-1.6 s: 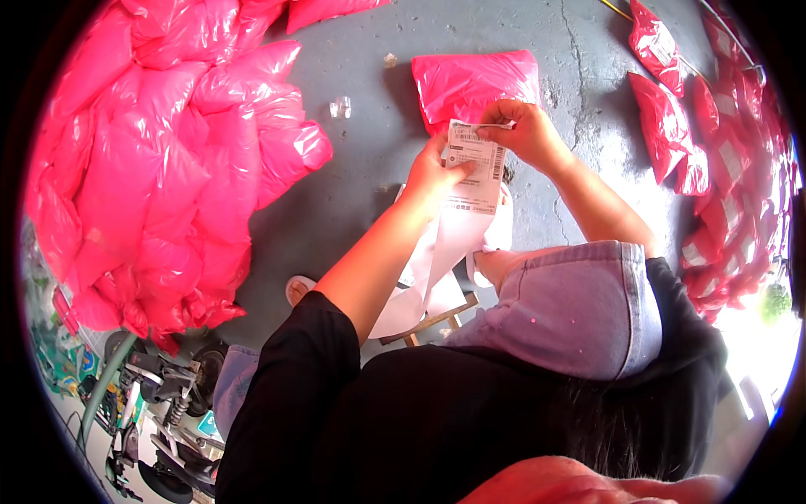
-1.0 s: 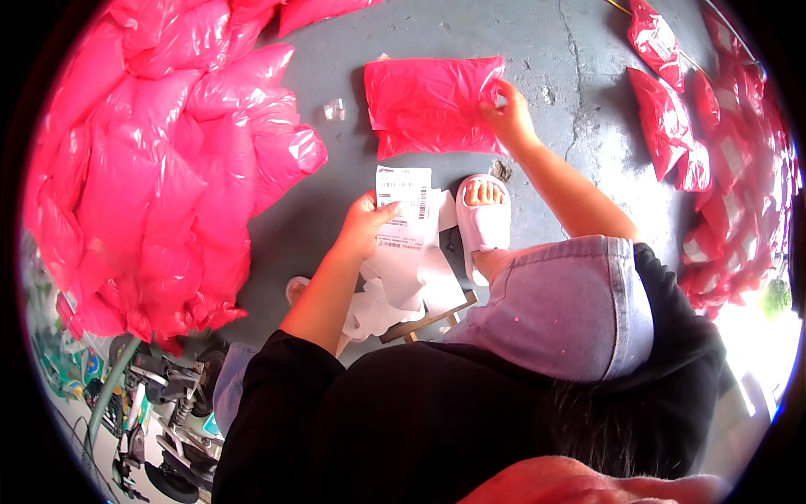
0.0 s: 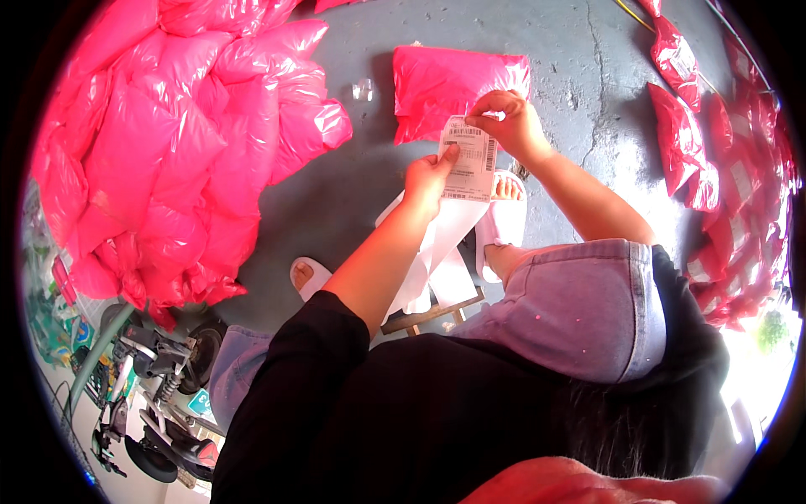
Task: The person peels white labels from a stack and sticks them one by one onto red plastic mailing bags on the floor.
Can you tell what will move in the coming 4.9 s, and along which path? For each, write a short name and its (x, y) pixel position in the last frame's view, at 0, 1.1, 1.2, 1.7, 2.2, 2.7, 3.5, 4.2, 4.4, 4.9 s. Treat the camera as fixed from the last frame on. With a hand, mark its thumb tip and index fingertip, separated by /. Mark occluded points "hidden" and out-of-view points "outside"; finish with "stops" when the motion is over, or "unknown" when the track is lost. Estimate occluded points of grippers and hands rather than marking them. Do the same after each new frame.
strip of white shipping labels: (453, 214) (402, 281) (381, 277) (324, 406) (275, 409) (271, 361) (449, 217) (456, 203) (474, 201) (479, 198)
red plastic mailing bag: (456, 91) (457, 98) (457, 99) (672, 128) hidden hidden hidden hidden hidden hidden
red plastic mailing bag: hidden hidden hidden (121, 168) (121, 168) (158, 161) (521, 105) stops
white shipping label: (467, 160) (472, 106) (470, 106) (671, 141) hidden hidden hidden hidden hidden hidden
white shipping label: hidden hidden hidden hidden hidden hidden (463, 200) (476, 174) (495, 173) (505, 167)
left hand: (452, 147)/(457, 160) (392, 279)/(387, 292) (376, 288)/(370, 288) (280, 414)/(299, 408) (254, 417)/(256, 408) (255, 384)/(260, 369) (436, 201)/(415, 149) (482, 154)/(477, 160) (500, 153)/(494, 159) (510, 147)/(501, 157)
right hand: (472, 122)/(476, 116) (442, 138)/(440, 86) (453, 105)/(466, 57) (689, 153)/(686, 141) (305, 39)/(320, 41) (203, 92)/(205, 77) (479, 173)/(482, 156) (498, 147)/(507, 145) (517, 149)/(522, 147) (526, 142)/(533, 140)

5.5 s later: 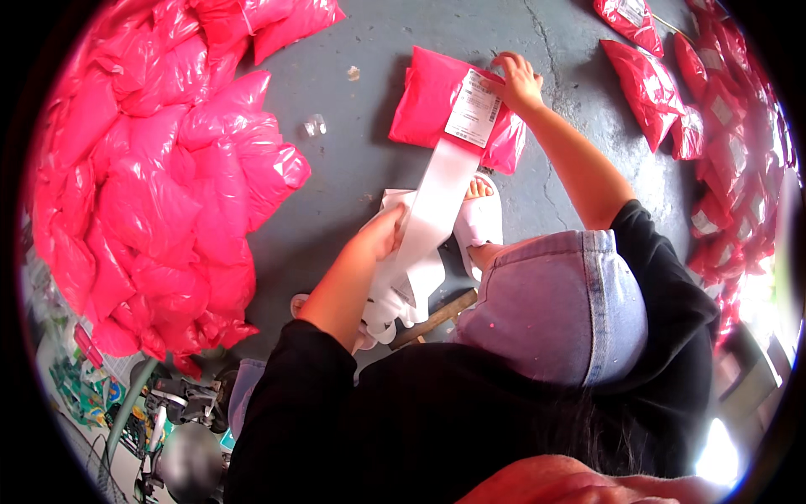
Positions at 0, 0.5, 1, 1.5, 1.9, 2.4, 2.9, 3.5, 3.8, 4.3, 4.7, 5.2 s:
strip of white shipping labels: (422, 227) (330, 282) (280, 416) (281, 395) (286, 362) (374, 260) (413, 228) (437, 220) (440, 217) (407, 295) (340, 342) (332, 389)
red plastic mailing bag: (149, 208) (149, 208) (149, 208) (149, 213) (297, 184) (452, 122) (451, 126) (451, 126) (451, 126) (455, 125) (451, 131) (463, 118)
white shipping label: hidden hidden hidden hidden hidden hidden (427, 184) (452, 168) (458, 112) (460, 116) (458, 127) (469, 109)
left hand: (401, 201)/(414, 226) (324, 317)/(319, 318) (279, 437)/(280, 431) (272, 417)/(284, 410) (278, 387)/(280, 366) (360, 264)/(321, 199) (413, 197)/(390, 142) (442, 154)/(447, 170) (417, 169)/(448, 193) (393, 292)/(390, 307) (316, 375)/(316, 366) (296, 418)/(307, 404)
right hand: (487, 83)/(498, 64) (492, 76)/(514, 67) (687, 91)/(679, 79) (192, 197)/(202, 165) (377, 116)/(386, 104) (443, 163)/(439, 108) (438, 165)/(443, 155) (461, 133)/(465, 125) (465, 85)/(467, 78) (436, 121)/(445, 75) (544, 61)/(540, 53) (529, 87)/(529, 97)

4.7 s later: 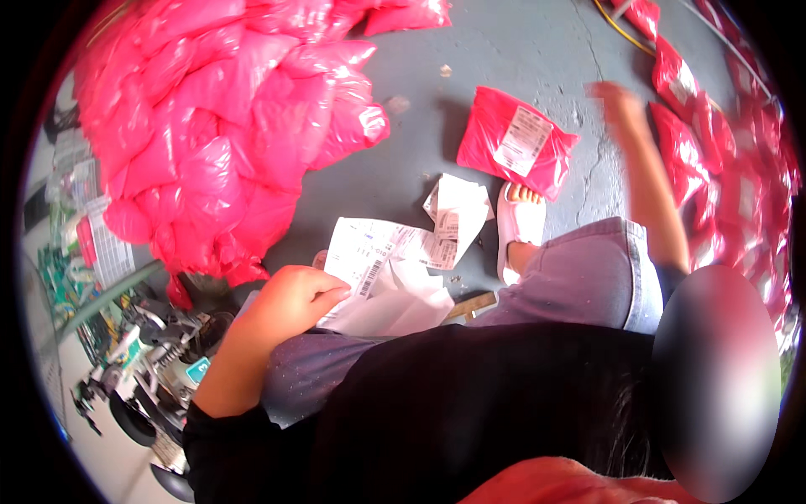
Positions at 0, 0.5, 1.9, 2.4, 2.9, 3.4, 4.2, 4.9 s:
strip of white shipping labels: (378, 271) (353, 311) (315, 270) (436, 210) (461, 193) (481, 194) (445, 260) (377, 280)
red plastic mailing bag: hidden hidden (420, 121) (525, 118) (529, 107) (529, 107) (526, 119) (606, 135)
white shipping label: (523, 140) (536, 127) hidden hidden hidden hidden hidden hidden
white shipping label: hidden hidden hidden hidden (476, 171) (498, 165) (538, 123) (615, 146)
left hand: (343, 294)/(343, 290) (301, 333)/(320, 321) (291, 289)/(302, 270) (409, 208)/(399, 151) (480, 164)/(476, 131) (494, 146)/(490, 156) (433, 242)/(435, 264) (308, 295)/(330, 289)
right hand: (604, 102)/(603, 97) (587, 126)/(585, 137) (479, 99)/(480, 97) (512, 145)/(523, 114) (500, 149)/(505, 147) (517, 137)/(518, 134) (513, 130)/(528, 96) (659, 136)/(658, 137)

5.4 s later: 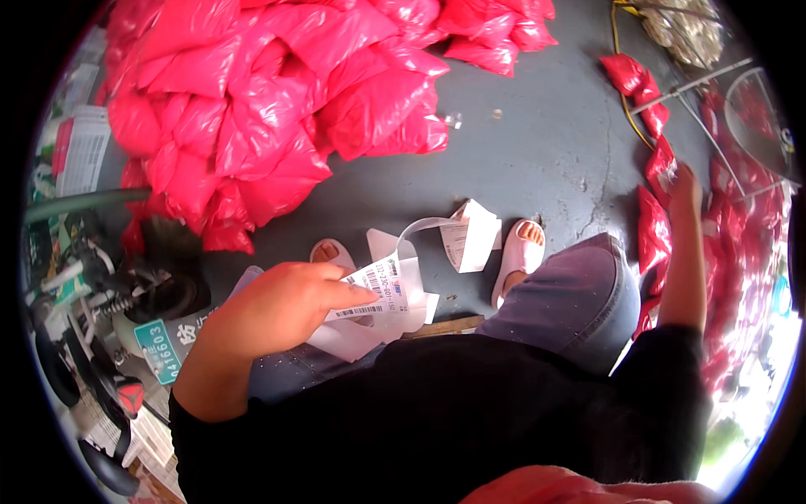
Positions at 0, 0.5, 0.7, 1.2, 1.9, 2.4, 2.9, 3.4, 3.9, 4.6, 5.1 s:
strip of white shipping labels: (380, 292) (385, 245) (403, 262) (442, 258) (475, 234) (511, 228) (509, 231) (514, 232) (515, 249) (404, 257) (424, 239)
red plastic mailing bag: (378, 111) (400, 116) (554, 144) (559, 161) (540, 170) (581, 174) (581, 174) (581, 174) (581, 174) (578, 178) (615, 207)
white shipping label: hidden hidden hidden hidden hidden (522, 219) (525, 219) (529, 220) (557, 192) (552, 186) (605, 211)
left hand: (329, 302)/(369, 293) (356, 251)/(390, 243) (364, 261)/(405, 260) (397, 256)/(436, 253) (465, 227)/(490, 207) (516, 211)/(516, 168) (530, 205)/(525, 196) (531, 213)/(533, 187) (516, 229)/(506, 245) (387, 277)/(364, 288) (365, 253)/(379, 248)
right hand: (689, 177)/(684, 172) (442, 102)/(444, 95) (573, 149)/(578, 139) (601, 182)/(606, 183) (568, 160)/(577, 167) (541, 198)/(541, 195) (547, 201)/(550, 198) (550, 206)/(552, 199) (572, 173)/(572, 171) (546, 178)/(569, 161) (651, 224)/(649, 210)

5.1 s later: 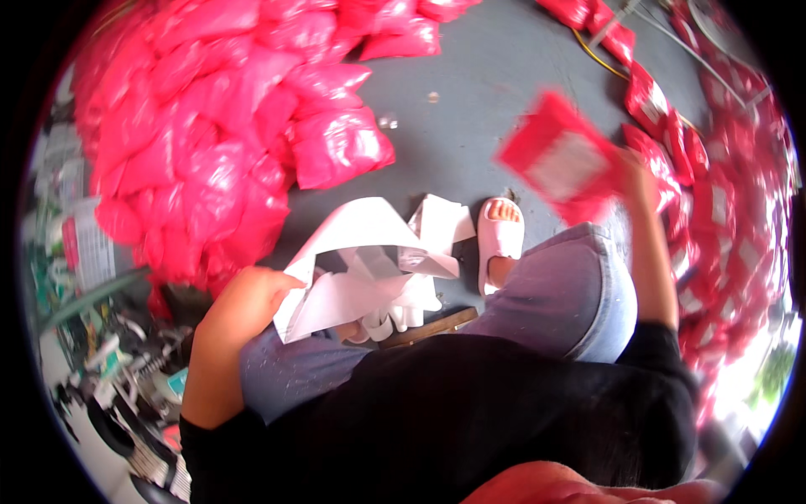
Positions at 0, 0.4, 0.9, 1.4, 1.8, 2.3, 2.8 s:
strip of white shipping labels: (340, 265) (322, 303) (297, 311) (323, 259) (395, 233) (445, 212) (464, 210)
red plastic mailing bag: (340, 146) (340, 146) (336, 156) (512, 149) (504, 160) (504, 160) (513, 147)
left hand: (287, 294)/(300, 285) (281, 327)/(298, 313) (255, 324)/(293, 318) (266, 288)/(307, 267) (355, 243)/(394, 217) (438, 207)/(433, 151) (471, 200)/(467, 188)
right hand: (624, 164)/(617, 149) (706, 140)/(701, 132) (365, 150)/(361, 132) (507, 155)/(523, 114) (468, 177)/(469, 146) (537, 152)/(549, 141) (488, 183)/(494, 180)

